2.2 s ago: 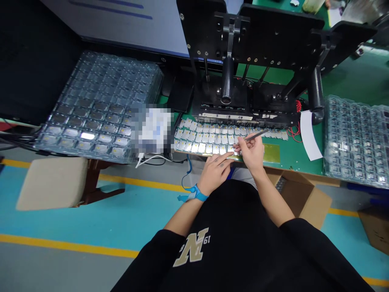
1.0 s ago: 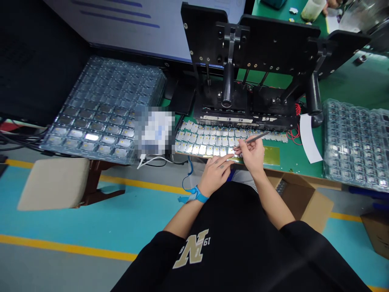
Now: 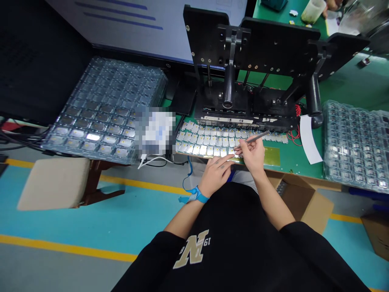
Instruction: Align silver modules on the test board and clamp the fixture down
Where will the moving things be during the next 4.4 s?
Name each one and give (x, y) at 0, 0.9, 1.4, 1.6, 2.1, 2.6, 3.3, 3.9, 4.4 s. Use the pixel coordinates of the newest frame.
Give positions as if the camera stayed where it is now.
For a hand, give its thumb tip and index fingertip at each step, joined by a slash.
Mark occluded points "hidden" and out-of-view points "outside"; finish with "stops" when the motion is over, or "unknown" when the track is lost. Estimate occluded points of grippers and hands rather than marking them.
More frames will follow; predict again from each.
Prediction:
dark metal tweezers: (252, 140) (252, 140) (252, 140) (261, 145) (276, 155) (271, 161) (274, 159) (261, 143) (261, 143)
right hand: (240, 140)/(247, 141) (239, 140)/(246, 141) (239, 142)/(246, 141) (247, 144)/(255, 144) (263, 156)/(271, 155) (256, 160)/(264, 160) (261, 157)/(269, 159) (248, 143)/(256, 142) (246, 143)/(255, 143)

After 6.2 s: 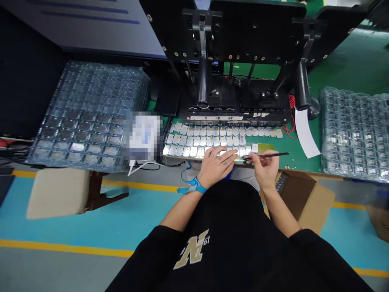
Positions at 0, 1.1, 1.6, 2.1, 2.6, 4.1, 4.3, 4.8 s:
dark metal tweezers: (267, 156) (260, 141) (260, 141) (259, 141) (266, 146) (260, 158) stops
right hand: (252, 155)/(262, 155) (246, 141)/(255, 141) (246, 141)/(255, 140) (245, 141)/(254, 140) (252, 145)/(263, 145) (245, 158)/(253, 157) stops

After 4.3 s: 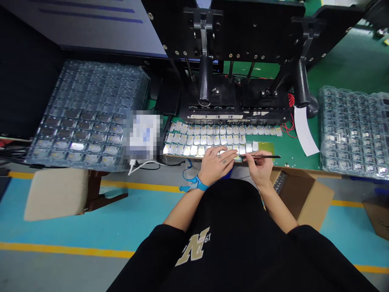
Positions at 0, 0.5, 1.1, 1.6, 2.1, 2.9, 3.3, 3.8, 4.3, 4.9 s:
dark metal tweezers: (260, 157) (260, 157) (269, 141) stops
left hand: (234, 161)/(238, 155) (234, 161)/(237, 155) (235, 164)/(241, 156) (240, 166)/(243, 156) (240, 165)/(244, 156) stops
right hand: (246, 156)/(253, 155) (246, 156)/(254, 155) (255, 141)/(265, 141) stops

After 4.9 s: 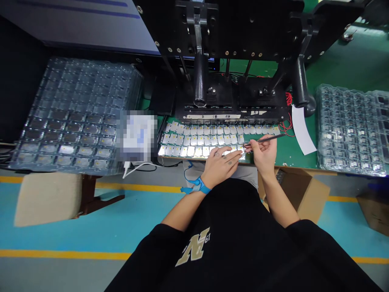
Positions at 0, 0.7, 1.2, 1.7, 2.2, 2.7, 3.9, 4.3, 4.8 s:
dark metal tweezers: (264, 140) (264, 140) (264, 140) (273, 149) (259, 156) (259, 156) (262, 155) (276, 141) (273, 139)
left hand: (237, 163)/(242, 155) (238, 162)/(242, 155) (238, 162)/(242, 155) (236, 163)/(242, 156) (229, 166)/(233, 162) (230, 164)/(233, 162) (229, 165)/(233, 162) (238, 163)/(241, 158) (243, 163)/(249, 154)
right hand: (251, 140)/(261, 139) (251, 140)/(260, 139) (251, 140)/(260, 139) (258, 146)/(270, 147) (245, 157)/(254, 155) (244, 157)/(253, 155) (247, 155)/(258, 154) (264, 138)/(275, 139) (259, 138)/(269, 138)

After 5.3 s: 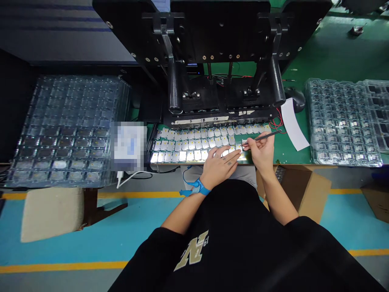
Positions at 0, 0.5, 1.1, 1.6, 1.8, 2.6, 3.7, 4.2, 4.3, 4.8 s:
dark metal tweezers: (263, 138) (267, 142) (249, 154) (249, 155) (250, 154) (268, 135) (270, 133) (271, 133) (272, 133) (286, 132)
left hand: (237, 163)/(242, 155) (234, 166)/(240, 158) (221, 168)/(225, 163) (222, 168)/(226, 164) (221, 168)/(226, 164) (249, 166)/(251, 154) (249, 165)/(250, 153) (248, 165)/(250, 153) (248, 166)/(250, 154) (246, 164)/(250, 157)
right hand: (248, 138)/(258, 137) (253, 141)/(265, 140) (235, 156)/(246, 154) (235, 156)/(245, 154) (236, 155)/(247, 154) (258, 132)/(269, 132) (257, 132)/(267, 132) (258, 132)/(268, 132) (260, 132)/(269, 132) (279, 139)/(281, 132)

